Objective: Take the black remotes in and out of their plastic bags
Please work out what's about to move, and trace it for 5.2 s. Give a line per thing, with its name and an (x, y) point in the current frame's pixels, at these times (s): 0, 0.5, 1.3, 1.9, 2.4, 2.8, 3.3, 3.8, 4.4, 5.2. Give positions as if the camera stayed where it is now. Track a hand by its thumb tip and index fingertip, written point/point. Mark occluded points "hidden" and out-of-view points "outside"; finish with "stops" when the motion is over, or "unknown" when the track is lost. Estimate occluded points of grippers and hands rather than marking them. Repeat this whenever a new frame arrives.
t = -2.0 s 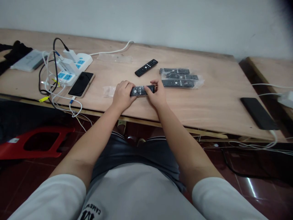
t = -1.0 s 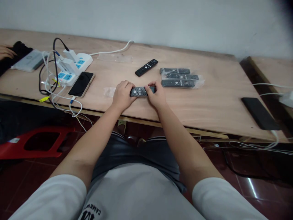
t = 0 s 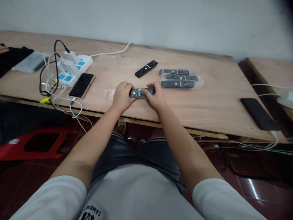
right hand: (144, 90)/(147, 86) (143, 90)/(147, 87) (142, 91)/(146, 86) (142, 91)/(146, 86) (142, 91)/(145, 87) (142, 92)/(145, 87) (142, 91)/(145, 87) (143, 91)/(144, 87) (143, 90)/(142, 89) (141, 91)/(140, 83)

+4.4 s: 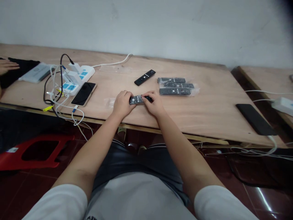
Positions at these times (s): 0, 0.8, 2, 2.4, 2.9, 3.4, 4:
right hand: (142, 97)/(141, 97) (140, 98)/(139, 91) (140, 99)/(141, 99) (142, 98)/(143, 99) stops

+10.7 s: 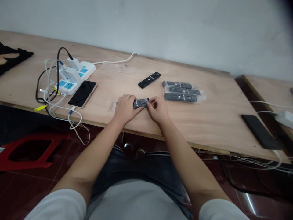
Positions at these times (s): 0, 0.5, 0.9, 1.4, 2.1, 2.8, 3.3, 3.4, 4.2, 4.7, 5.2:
black remote: (134, 104) (134, 103) (134, 104) (135, 102) (143, 104) (185, 105) (189, 106) stops
clear plastic bag: (130, 105) (129, 105) (130, 105) (138, 102) (146, 104) (188, 106) (192, 106) stops
left hand: (142, 107)/(136, 102) (143, 106)/(136, 102) (142, 107)/(137, 102) (141, 107)/(137, 99) (143, 109)/(140, 101) (143, 109)/(140, 104) (143, 108)/(139, 105) (143, 108)/(139, 105) (139, 91)/(138, 88) (137, 77)/(134, 72) (136, 76)/(132, 76)
right hand: (148, 103)/(149, 103) (147, 102)/(149, 102) (148, 101)/(150, 103) (160, 95)/(160, 97) (149, 112)/(147, 103) (187, 111)/(190, 104) (149, 97)/(151, 87) (144, 94)/(146, 83) (145, 90)/(144, 83) (148, 88)/(145, 82) (146, 86)/(144, 81)

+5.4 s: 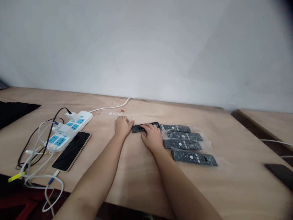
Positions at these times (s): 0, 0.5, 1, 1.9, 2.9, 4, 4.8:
black remote: (146, 127) (144, 128) (146, 123) (147, 125) (145, 125) (143, 127) (139, 126)
clear plastic bag: (116, 116) (119, 116) (121, 114) (124, 117) (122, 118) (120, 120) (120, 120)
left hand: (132, 121)/(129, 123) (129, 122)/(127, 123) (130, 122)/(130, 123) (135, 127)/(137, 122) (134, 127)/(139, 120) (132, 129)/(135, 121) (132, 127)/(133, 121)
right hand: (142, 132)/(140, 126) (145, 130)/(145, 124) (148, 127)/(146, 120) (149, 129)/(146, 122) (151, 130)/(148, 122) (149, 130)/(145, 123) (147, 127)/(145, 122)

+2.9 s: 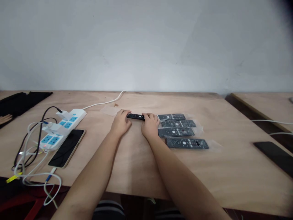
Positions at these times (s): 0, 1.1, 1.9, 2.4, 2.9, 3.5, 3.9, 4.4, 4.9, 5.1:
black remote: (139, 117) (137, 119) (133, 118) (131, 120) (130, 122) (125, 122) (122, 124) (123, 125) (124, 122) (125, 121)
clear plastic bag: (115, 112) (114, 115) (113, 115) (115, 119) (114, 126) (113, 126) (115, 126) (117, 126) (128, 121) (129, 120)
left hand: (128, 120)/(132, 113) (127, 122)/(129, 114) (126, 120)/(127, 114) (133, 122)/(131, 118) (136, 125)/(132, 119) (134, 126)/(129, 118) (134, 124)/(134, 120) (137, 124)/(137, 119) (137, 124)/(132, 118) (135, 124)/(130, 119)
right hand: (145, 122)/(142, 114) (143, 121)/(139, 115) (141, 119)/(139, 114) (141, 119)/(140, 113) (141, 119)/(140, 113) (141, 119)/(140, 116) (135, 122)/(134, 121) (137, 121)/(136, 121) (147, 115)/(145, 115) (148, 114)/(147, 115)

